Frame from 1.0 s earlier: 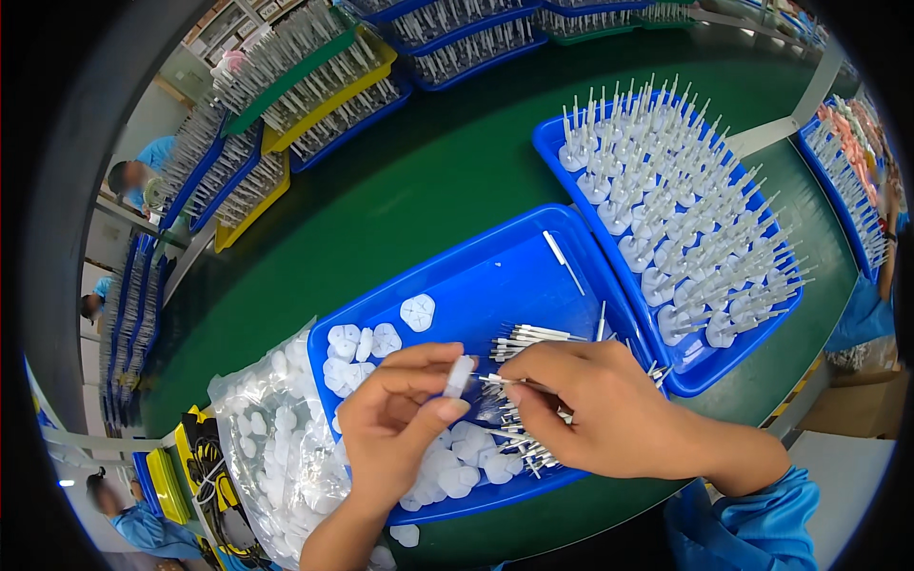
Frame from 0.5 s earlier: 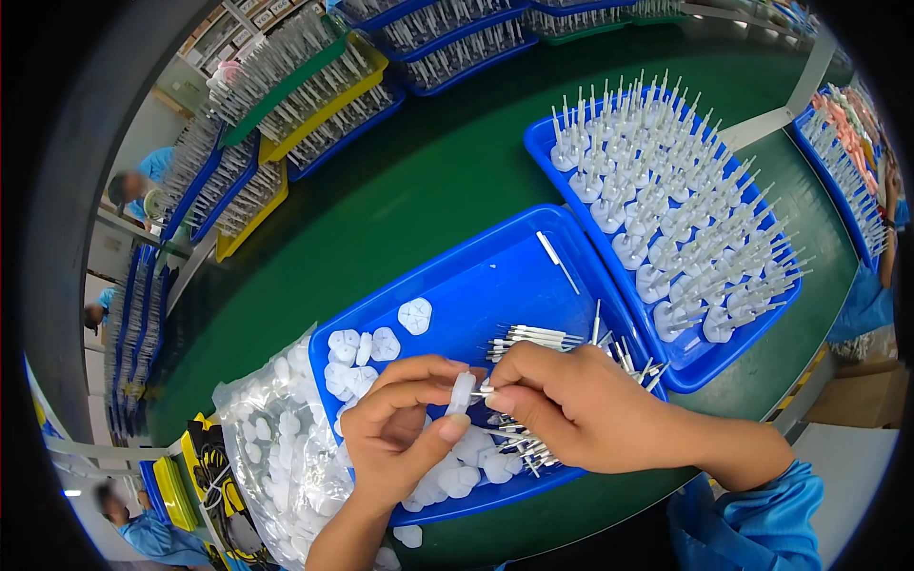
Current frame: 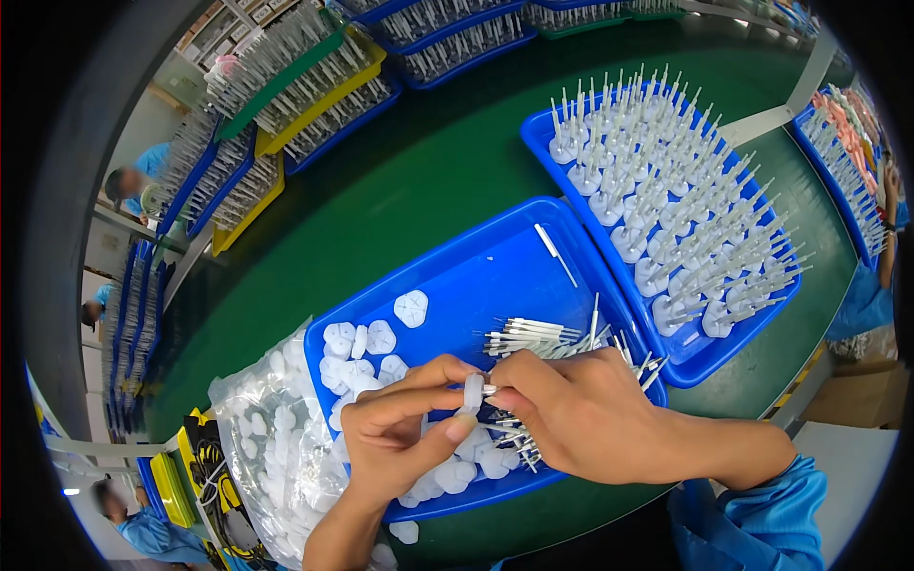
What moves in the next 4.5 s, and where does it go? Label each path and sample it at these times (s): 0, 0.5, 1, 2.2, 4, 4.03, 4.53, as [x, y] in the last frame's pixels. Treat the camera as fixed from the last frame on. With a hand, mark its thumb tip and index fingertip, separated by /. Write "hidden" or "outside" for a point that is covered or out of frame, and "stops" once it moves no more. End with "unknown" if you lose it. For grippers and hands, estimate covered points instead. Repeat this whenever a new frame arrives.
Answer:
white plastic disc base: [473, 394] [464, 391] [467, 393] [444, 366] [454, 384] stops
left hand: [471, 430]/[468, 395] [477, 416]/[457, 377] [477, 420]/[472, 399] [416, 368]/[429, 365] [465, 416]/[447, 376] [464, 416]/[448, 380] [465, 413]/[448, 367]
right hand: [504, 399]/[508, 386] [497, 395]/[496, 385] [500, 404]/[501, 393] [513, 381]/[496, 367] [497, 392]/[493, 379] [495, 393]/[492, 380] [491, 399]/[489, 381]

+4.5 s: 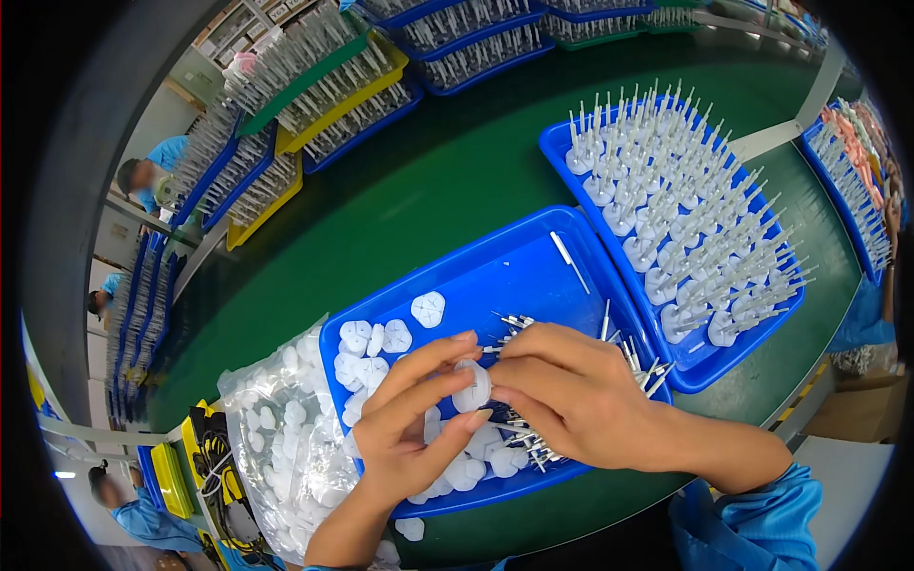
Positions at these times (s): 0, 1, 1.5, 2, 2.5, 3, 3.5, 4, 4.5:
white plastic disc base: [471, 385] [460, 360] [460, 367] [466, 381] [476, 382] [477, 378] [477, 385] [477, 388] [478, 402]
thin white metal-tipped pin: hidden [478, 412] [491, 404] [500, 415] [503, 426] [503, 417] hidden hidden hidden
left hand: [479, 412]/[465, 366] [435, 376]/[443, 359] [456, 395]/[449, 364] [467, 413]/[460, 379] [471, 412]/[474, 381] [477, 412]/[475, 375] [486, 411]/[472, 379] [485, 414]/[481, 399] [492, 421]/[484, 411]
right hand: [505, 398]/[504, 380] [513, 381]/[504, 364] [510, 378]/[517, 375] [501, 390]/[515, 375] [503, 389]/[518, 376] [503, 382]/[515, 376] [509, 388]/[509, 377] [510, 397]/[508, 384] [510, 400]/[504, 389]

